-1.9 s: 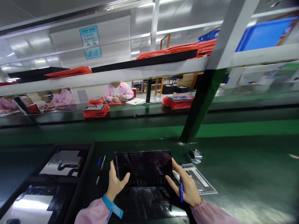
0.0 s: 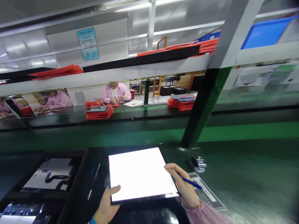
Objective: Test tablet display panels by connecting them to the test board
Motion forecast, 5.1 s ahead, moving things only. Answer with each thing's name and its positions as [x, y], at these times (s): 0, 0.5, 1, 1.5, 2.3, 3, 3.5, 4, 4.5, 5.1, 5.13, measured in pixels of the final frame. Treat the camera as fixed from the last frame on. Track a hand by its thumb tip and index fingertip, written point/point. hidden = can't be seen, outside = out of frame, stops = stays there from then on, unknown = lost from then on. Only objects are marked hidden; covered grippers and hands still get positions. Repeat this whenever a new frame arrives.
blue pen: [189, 182] [186, 193] [163, 151] [165, 159] [179, 171] [150, 178] [171, 179] [181, 186] [182, 188] [192, 185] [192, 187]
tablet display panel: [142, 174] [138, 174] [137, 175] [137, 174] [142, 180] [135, 178] [134, 175] [137, 174] [136, 173] [135, 172] [134, 172]
left hand: [118, 182]/[120, 175] [115, 180]/[114, 175] [114, 178]/[111, 174] [115, 178]/[112, 174] [111, 173]/[120, 172] [111, 176]/[117, 176] [107, 175]/[115, 171] [107, 176]/[115, 173] [106, 175]/[114, 172] stops
right hand: [166, 166]/[166, 171] [170, 187]/[164, 185] [147, 144]/[141, 147] [153, 157]/[155, 163] [166, 158]/[166, 159] [143, 173]/[137, 167] [166, 172]/[156, 170] [166, 175]/[163, 163] [168, 182]/[162, 161] [181, 176]/[179, 165] [182, 177]/[179, 167]

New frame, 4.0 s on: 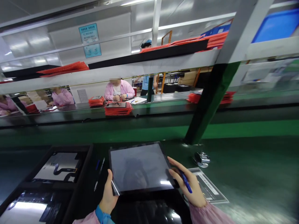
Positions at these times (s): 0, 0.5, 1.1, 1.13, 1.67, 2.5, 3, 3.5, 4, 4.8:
blue pen: [185, 180] [186, 181] [195, 180] [195, 181] [194, 182] [191, 191] [215, 223] outside [207, 214] outside
tablet display panel: [142, 168] [140, 167] [138, 166] [137, 166] [139, 169] [141, 175] [153, 221] [153, 211] [152, 209] [156, 215]
right hand: [169, 169]/[167, 158] [172, 176]/[165, 156] [185, 170]/[182, 160] [185, 171]/[182, 162] [184, 173]/[182, 168] [172, 178]/[169, 171] outside [201, 211]/[190, 204] [181, 192]/[189, 210] [192, 195]/[181, 189]

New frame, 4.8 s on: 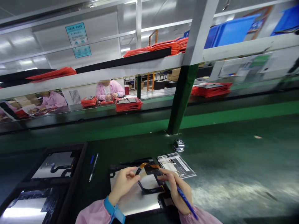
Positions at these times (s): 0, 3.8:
blue pen: [185, 199] [154, 159]
tablet display panel: [141, 193] [100, 124]
left hand: [140, 176]/[137, 167] [127, 184]/[125, 163]
right hand: [166, 172]/[160, 169] [146, 160]/[143, 155]

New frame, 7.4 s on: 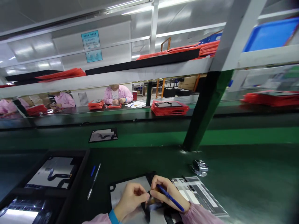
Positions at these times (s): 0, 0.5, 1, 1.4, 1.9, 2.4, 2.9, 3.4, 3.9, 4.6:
blue pen: [170, 197] [170, 203] [169, 205] [167, 203] [167, 203] [167, 202] [164, 200] [164, 201] [166, 203] [170, 204]
left hand: [153, 194]/[146, 199] [152, 203]/[147, 204] [152, 206]/[149, 208] [150, 204]/[148, 206] [150, 200]/[147, 203] [149, 200]/[146, 202] [148, 202]/[146, 204] [149, 202]/[146, 203] [148, 201]/[145, 202] [150, 197]/[145, 199]
right hand: [149, 194]/[155, 190] [149, 202]/[155, 198] [150, 205]/[155, 200] [148, 202]/[151, 197] [147, 198]/[150, 197] [146, 196]/[151, 196] [146, 200]/[151, 199] [146, 195]/[144, 191] [147, 195]/[144, 192] [147, 189]/[144, 195]

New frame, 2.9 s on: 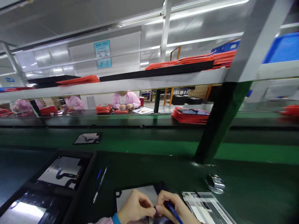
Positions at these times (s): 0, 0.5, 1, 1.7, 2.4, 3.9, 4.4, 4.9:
blue pen: [174, 212] [175, 213] [177, 216] [182, 217] [177, 222] [173, 206] [183, 205] [197, 191]
tablet display panel: [145, 207] [146, 208] [146, 209] [148, 215] [147, 213] [144, 205] [144, 209] [148, 179]
left hand: [157, 212]/[154, 214] [157, 212]/[153, 213] [157, 211]/[153, 212] [159, 206]/[153, 208] [159, 206]/[153, 209] unknown
right hand: [155, 209]/[159, 209] [155, 204]/[152, 200] [155, 204]/[152, 200] [155, 198]/[152, 204] [155, 197]/[151, 198] [167, 192]/[155, 189] [172, 185]/[163, 179] [182, 173]/[175, 173]

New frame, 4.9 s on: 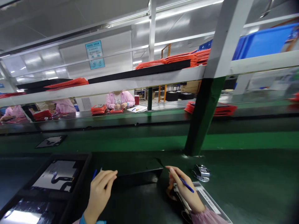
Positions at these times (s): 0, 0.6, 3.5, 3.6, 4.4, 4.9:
blue pen: [184, 182] [168, 191] [163, 192] [163, 192] [186, 195] [190, 191]
tablet display panel: [139, 175] [133, 188] [133, 173] [133, 173] [136, 184] [141, 190]
left hand: [112, 177]/[117, 173] [100, 174]/[104, 169] [113, 172]/[112, 167] [115, 173]/[113, 167] [107, 170]/[106, 162] [106, 170]/[108, 171]
right hand: [170, 167]/[165, 168] [154, 180]/[156, 171] [155, 183]/[159, 164] [155, 182]/[159, 164] [160, 176]/[161, 162] [163, 174]/[164, 161]

